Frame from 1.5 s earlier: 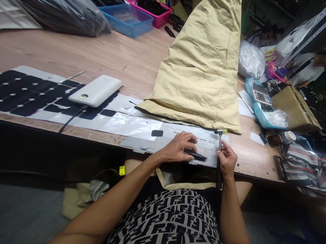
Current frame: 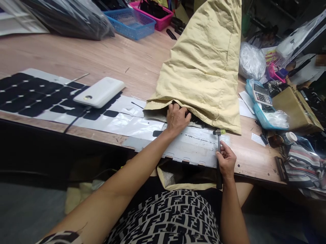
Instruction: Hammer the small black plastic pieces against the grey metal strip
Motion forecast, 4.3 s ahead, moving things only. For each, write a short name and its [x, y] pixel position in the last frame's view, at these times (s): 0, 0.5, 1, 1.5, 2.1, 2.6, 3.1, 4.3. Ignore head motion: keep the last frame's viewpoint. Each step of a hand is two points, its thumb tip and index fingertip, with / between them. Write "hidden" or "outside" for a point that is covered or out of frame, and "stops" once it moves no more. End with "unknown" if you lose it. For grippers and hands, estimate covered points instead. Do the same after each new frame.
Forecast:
small hammer with yellow tip: [219, 150] [219, 151] [219, 150] [207, 151] [206, 151] [219, 150] stops
small black plastic piece: hidden hidden [197, 140] [197, 140] [195, 140] [198, 140] [201, 163] hidden
left hand: [189, 114]/[187, 114] [183, 114]/[183, 115] [197, 143]/[198, 138] [195, 143]/[195, 140] [195, 143]/[195, 140] [196, 142]/[195, 140] [198, 163]/[198, 161] [168, 115]/[167, 114]
right hand: [217, 151]/[220, 141] [217, 152]/[220, 141] [217, 152]/[220, 141] [208, 160]/[207, 146] [207, 159]/[205, 146] [217, 149]/[220, 139] stops

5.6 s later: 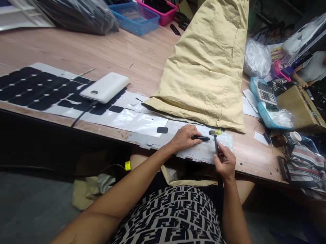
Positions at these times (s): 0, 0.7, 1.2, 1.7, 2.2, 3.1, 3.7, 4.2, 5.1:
small hammer with yellow tip: [216, 147] [211, 149] [222, 148] [224, 148] [223, 149] [223, 149] [223, 149] [209, 149] [219, 146]
left hand: [201, 140]/[202, 137] [201, 139]/[203, 137] [202, 137]/[202, 136] [200, 133]/[195, 139] [199, 174]/[201, 170] [197, 117]/[193, 112] [198, 139]/[198, 136] stops
right hand: [216, 154]/[216, 142] [213, 156]/[211, 144] [220, 151]/[222, 140] [223, 148]/[226, 139] [221, 149]/[225, 139] [221, 149]/[224, 139] [221, 149]/[224, 139] [211, 157]/[209, 144] [218, 151]/[219, 140]

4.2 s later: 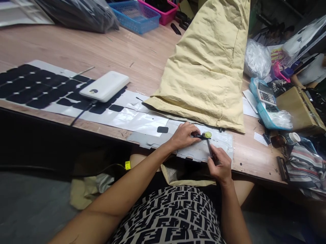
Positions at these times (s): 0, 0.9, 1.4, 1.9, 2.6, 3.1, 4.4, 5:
small hammer with yellow tip: [210, 149] [219, 147] [223, 149] [222, 149] [222, 149] [222, 149] [209, 151] [223, 148]
left hand: [200, 139]/[199, 136] [200, 138]/[199, 136] [201, 138]/[199, 138] [201, 172]/[201, 165] [193, 118]/[196, 112] [200, 117]/[199, 117] [200, 140]/[201, 138] [202, 140]/[200, 138]
right hand: [212, 157]/[210, 144] [218, 151]/[219, 140] [221, 148]/[224, 139] [221, 149]/[224, 139] [221, 149]/[223, 139] [220, 149]/[223, 139] [211, 159]/[208, 146] [222, 152]/[224, 140]

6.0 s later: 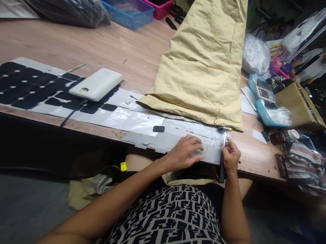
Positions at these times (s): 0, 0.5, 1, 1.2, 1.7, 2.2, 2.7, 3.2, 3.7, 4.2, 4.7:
small hammer with yellow tip: [224, 146] [224, 147] [224, 147] [224, 148] [207, 149] [210, 149] [223, 146] [220, 148] stops
small black plastic piece: hidden [205, 121] [201, 137] [202, 137] [200, 136] [200, 136] [203, 138] [200, 168] hidden hidden hidden
left hand: [203, 156]/[203, 152] [208, 122]/[203, 121] [198, 139]/[198, 136] [198, 139]/[199, 136] [198, 138]/[200, 136] [198, 139]/[200, 135] [198, 135]/[196, 139] [199, 167]/[197, 166] [177, 118]/[177, 120] [176, 106]/[175, 96] unknown
right hand: [222, 145]/[226, 137] [223, 146]/[225, 137] [222, 147]/[227, 137] [221, 150]/[228, 136] [209, 157]/[206, 144] [212, 156]/[209, 143] [221, 145]/[224, 135] [219, 146]/[221, 136] stops

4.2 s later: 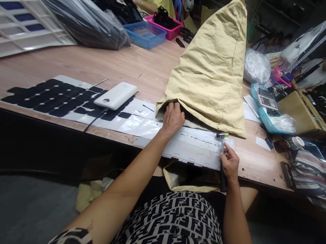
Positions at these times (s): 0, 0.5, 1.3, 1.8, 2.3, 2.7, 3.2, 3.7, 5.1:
small hammer with yellow tip: [223, 153] [222, 154] [222, 153] [222, 154] [222, 154] [226, 154] [212, 156] [214, 156] [225, 155]
small black plastic piece: hidden hidden hidden [197, 128] [198, 141] [204, 145] [202, 144] [203, 144] [203, 172]
right hand: [221, 152]/[224, 142] [220, 153]/[223, 143] [221, 152]/[223, 142] [221, 153]/[223, 142] [221, 153]/[224, 143] [223, 158]/[227, 145] [213, 165]/[211, 151] [215, 165]/[213, 151] [224, 155]/[227, 145]

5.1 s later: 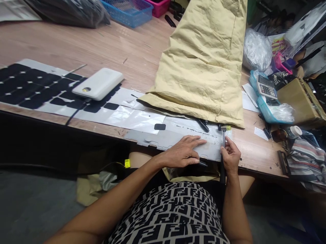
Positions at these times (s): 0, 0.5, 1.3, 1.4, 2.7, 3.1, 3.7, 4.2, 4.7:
small black plastic piece: [203, 126] [203, 126] [202, 135] [201, 134] [201, 134] [202, 135] hidden hidden hidden
small black plastic piece: hidden hidden hidden hidden hidden hidden hidden [205, 122] [203, 135]
left hand: [198, 163]/[199, 164] [201, 146]/[205, 141] [201, 137]/[202, 133] [201, 137]/[201, 133] [200, 137]/[200, 134] [201, 135]/[202, 135] [204, 167]/[205, 161] [210, 122]/[202, 122] [200, 137]/[200, 134]

